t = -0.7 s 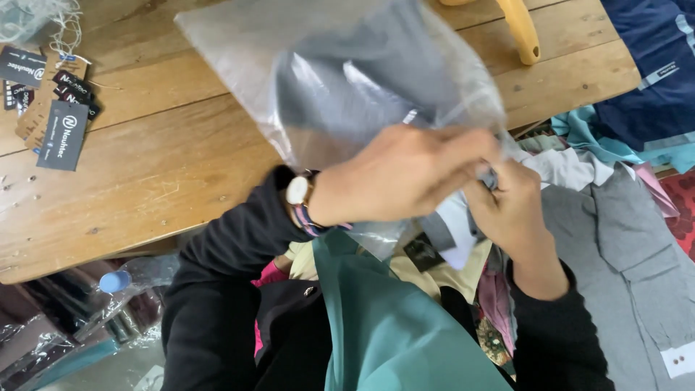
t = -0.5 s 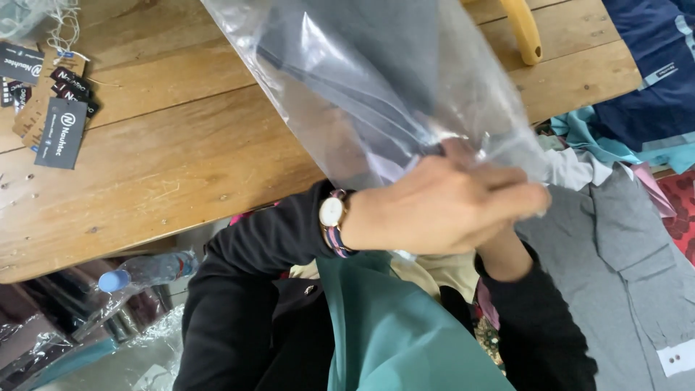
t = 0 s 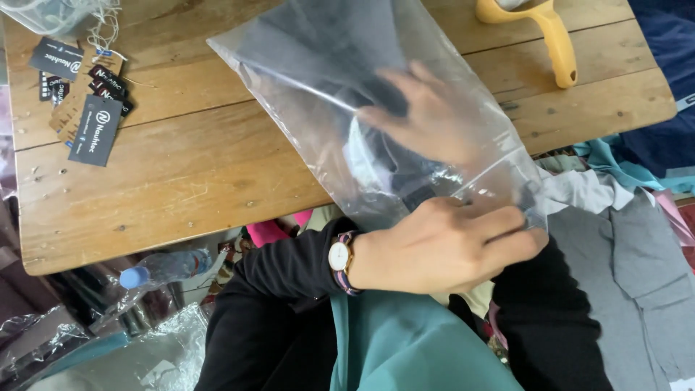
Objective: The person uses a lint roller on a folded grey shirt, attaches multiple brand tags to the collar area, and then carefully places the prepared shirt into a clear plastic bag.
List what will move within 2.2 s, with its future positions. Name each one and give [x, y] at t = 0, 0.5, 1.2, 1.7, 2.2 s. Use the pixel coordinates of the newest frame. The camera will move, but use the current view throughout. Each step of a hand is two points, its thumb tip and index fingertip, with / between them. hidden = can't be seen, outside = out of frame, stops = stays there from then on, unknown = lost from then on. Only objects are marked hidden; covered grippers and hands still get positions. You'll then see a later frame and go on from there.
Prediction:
clear plastic bag: [386, 114] [371, 107] [376, 109] [390, 128] [388, 140]
folded grey shirt with tags: [353, 85] [354, 99] [356, 95] [369, 105] [366, 114]
left hand: [509, 222]/[535, 232] [483, 229]/[503, 236] [510, 240]/[510, 251] [388, 149]/[365, 119] [346, 110]/[328, 57]
right hand: [367, 105]/[379, 68] [365, 183]/[358, 141] [381, 165]/[383, 123] [390, 157]/[393, 112] [378, 89]/[394, 47]

